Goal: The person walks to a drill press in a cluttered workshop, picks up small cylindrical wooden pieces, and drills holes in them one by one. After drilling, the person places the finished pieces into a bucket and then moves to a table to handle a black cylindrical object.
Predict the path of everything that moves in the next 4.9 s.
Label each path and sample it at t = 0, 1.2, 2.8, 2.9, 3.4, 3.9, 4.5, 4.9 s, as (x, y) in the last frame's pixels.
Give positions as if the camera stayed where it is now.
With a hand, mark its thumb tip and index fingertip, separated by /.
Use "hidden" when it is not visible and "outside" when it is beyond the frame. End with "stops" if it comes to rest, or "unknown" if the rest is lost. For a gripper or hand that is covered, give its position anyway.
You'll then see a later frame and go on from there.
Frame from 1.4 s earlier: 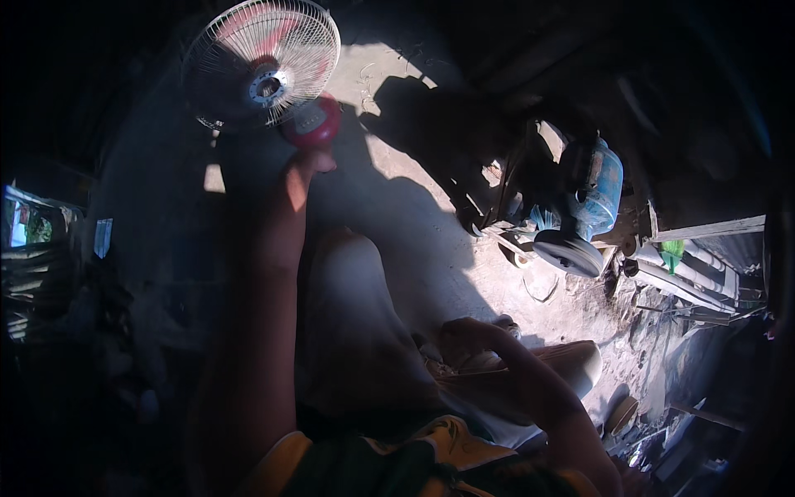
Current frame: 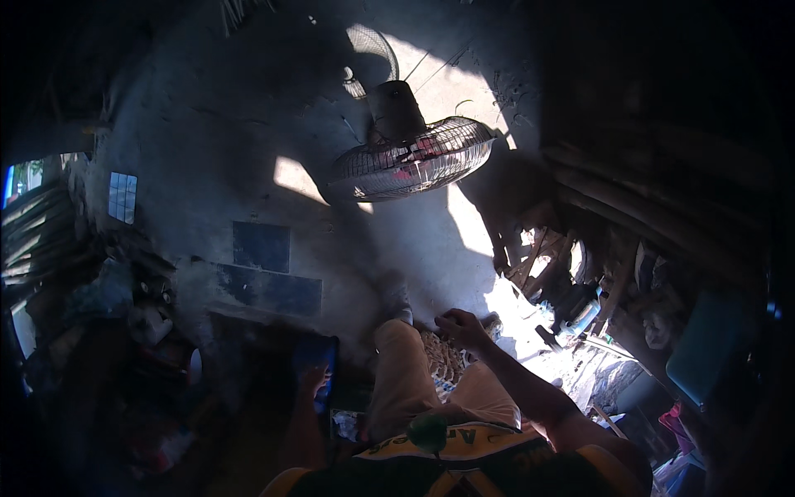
red electric fan with wire cage: (407, 149) (412, 163) (528, 208) (534, 204) (552, 206) stops
left hand: (330, 361)/(330, 362) (267, 272)/(277, 270) (312, 43)/(322, 51) outside/(344, 3) outside outside outside outside
right hand: (435, 323)/(436, 327) (382, 163)/(393, 163) (540, 212)/(547, 213) (540, 195)/(545, 200) outside outside outside outside

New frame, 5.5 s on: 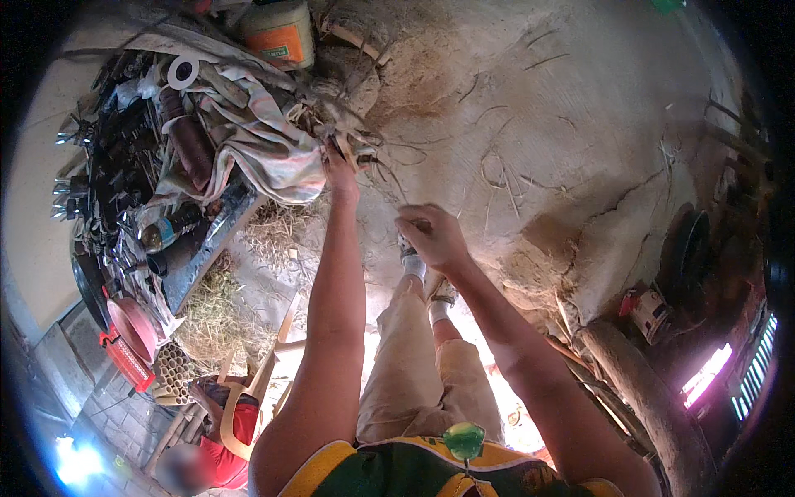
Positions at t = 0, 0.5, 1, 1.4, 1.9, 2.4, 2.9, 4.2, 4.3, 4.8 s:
black power cord with plug: (388, 174) (408, 216) (409, 221) (464, 279) (534, 410) (506, 460) (484, 417) hidden hidden hidden
extension cord socket: (343, 149) (385, 218) (389, 225) (362, 186) (317, 106) hidden hidden hidden hidden hidden
left hand: (326, 142)/(335, 136) (359, 216)/(390, 223) (370, 222)/(387, 236) (341, 177)/(352, 188) (296, 99)/(318, 103) (334, 185)/(325, 198) (341, 241)/(332, 233) (755, 170)/(745, 158) unknown
right hand: (403, 223)/(403, 211) (415, 250)/(414, 239) (431, 269)/(431, 257) (486, 314)/(489, 294) (545, 426)/(545, 428) (516, 468)/(509, 472) (497, 436)/(492, 434) (751, 169)/(731, 145) unknown

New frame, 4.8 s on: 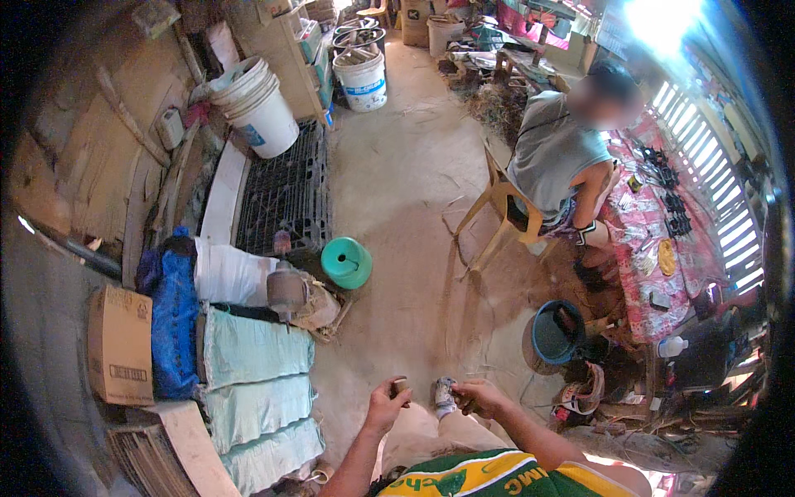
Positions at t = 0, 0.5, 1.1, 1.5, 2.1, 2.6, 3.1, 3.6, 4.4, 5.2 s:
small cylindrical wooden piece: (400, 386) (397, 290) (384, 157) (390, 85) (416, 48) (484, 33) (524, 43) (523, 42) (500, 42) hidden
small cylindrical wooden piece: (458, 395) (409, 286) (395, 146) (399, 73) (424, 45) (461, 64) (474, 85) (468, 82) hidden hidden
left hand: (409, 391)/(405, 380) (394, 282)/(401, 298) (388, 161)/(395, 154) (393, 88)/(398, 84) (419, 50)/(424, 50) (483, 34)/(487, 34) (523, 44)/(526, 43) (525, 43)/(527, 42) (509, 39)/(508, 43) (521, 47)/(523, 52)
right hand: (454, 389)/(450, 393) (402, 288)/(400, 292) (394, 142)/(396, 149) (398, 69)/(400, 78) (425, 43)/(427, 46) (464, 59)/(466, 67) (478, 82)/(478, 90) (471, 80)/(471, 86) (518, 75)/(521, 79) (556, 77)/(561, 76)

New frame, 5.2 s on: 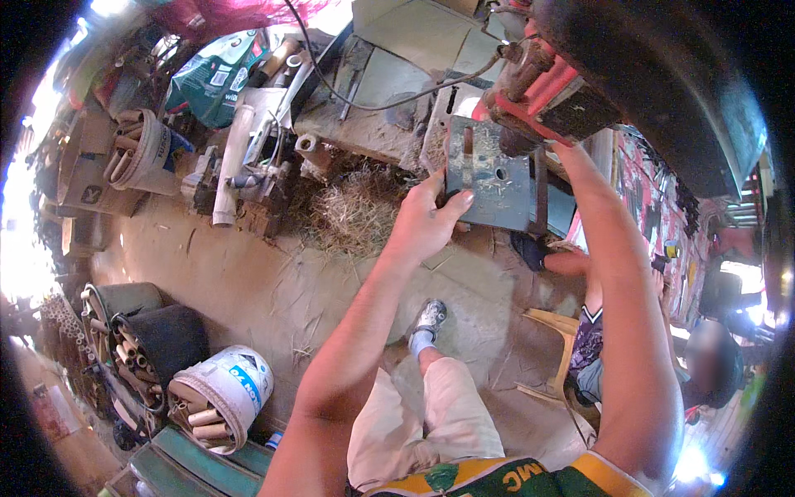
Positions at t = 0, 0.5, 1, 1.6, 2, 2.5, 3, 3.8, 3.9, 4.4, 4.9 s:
small cylindrical wooden piece: hidden hidden hidden hidden hidden (410, 177) (476, 153) (492, 105) (489, 103) (483, 124) (478, 141)
small cylindrical wooden piece: hidden hidden hidden hidden hidden hidden (512, 315) (561, 231) (559, 233) (553, 247) (621, 247)
left hand: (473, 193)/(457, 172) (463, 198)/(457, 182) (463, 197)/(456, 186) (458, 195)/(452, 180) (460, 196)/(456, 182) (430, 190)/(407, 141) (484, 167)/(473, 115) (512, 40)/(525, 12) (519, 35)/(540, 13) (528, 42)/(553, 29) (387, 107)/(389, 77)
right hand: (508, 122)/(507, 102) (488, 119)/(486, 95) (483, 125)/(482, 99) (496, 107)/(488, 101) (485, 103)/(482, 96) (507, 101)/(511, 116) (518, 290)/(507, 301) (557, 184)/(613, 125) (552, 186)/(614, 127) (547, 198)/(605, 143) (640, 199)/(642, 170)

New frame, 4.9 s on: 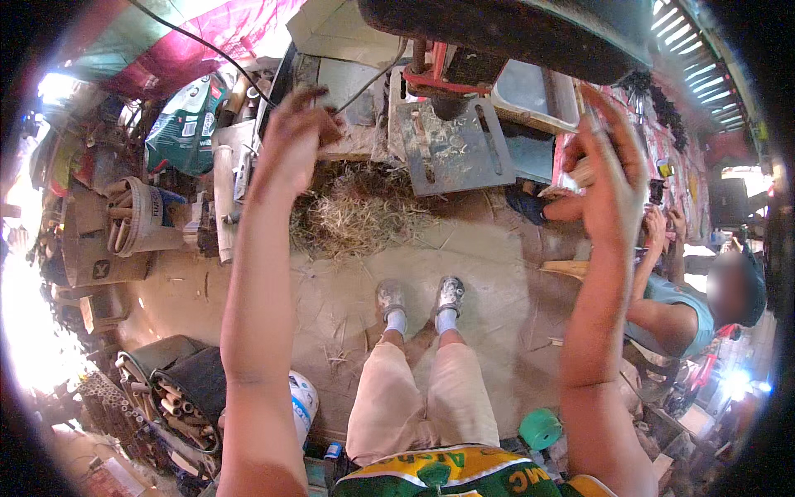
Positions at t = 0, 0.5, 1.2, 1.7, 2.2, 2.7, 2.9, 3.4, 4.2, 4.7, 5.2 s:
small cylindrical wooden piece: (583, 173) (649, 124) (660, 103) (657, 100) (656, 108) (648, 141) (631, 169) (595, 202) (596, 202) (570, 196) (624, 183)
drill press feed lever: hidden hidden hidden hidden hidden (598, 73) (584, 90) (564, 116) (560, 114) (543, 113) (577, 98)
left hand: (333, 113)/(328, 87) (441, 142)/(421, 108) (438, 140)/(427, 123) (443, 140)/(434, 124) (441, 141)/(432, 125) stops
right hand: (585, 120)/(583, 92) (640, 78)/(638, 53) (629, 73)/(628, 41) (630, 81)/(628, 46) (626, 97)/(623, 56) (620, 126)/(614, 81) (622, 131)/(615, 100) (587, 154)/(577, 147) (575, 156)/(572, 144) (552, 156)/(550, 153) (615, 130)/(602, 131)

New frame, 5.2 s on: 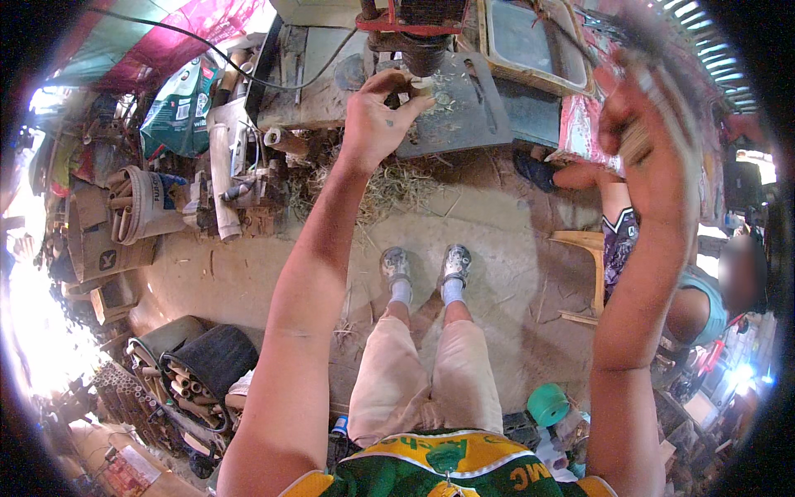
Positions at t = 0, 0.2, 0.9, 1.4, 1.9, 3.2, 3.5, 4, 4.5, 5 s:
small cylindrical wooden piece: (421, 87) (422, 86) (423, 89) (422, 90) (423, 92) (381, 114) (377, 132) (380, 92) (414, 86) (415, 86)
small cylindrical wooden piece: (636, 142) (665, 51) (623, 148) hidden hidden (650, 32) (651, 31) (650, 30) (645, 23) hidden
drill press feed lever: (574, 41) (571, 43) (561, 49) (528, 53) (520, 48) hidden hidden hidden hidden hidden
left hand: (427, 103)/(415, 87) (427, 100)/(418, 85) (429, 102)/(415, 87) (429, 102)/(415, 85) (428, 102)/(415, 87) (365, 115)/(356, 93) (378, 143)/(370, 126) (387, 98)/(378, 80) (409, 103)/(396, 82) (421, 102)/(408, 84)

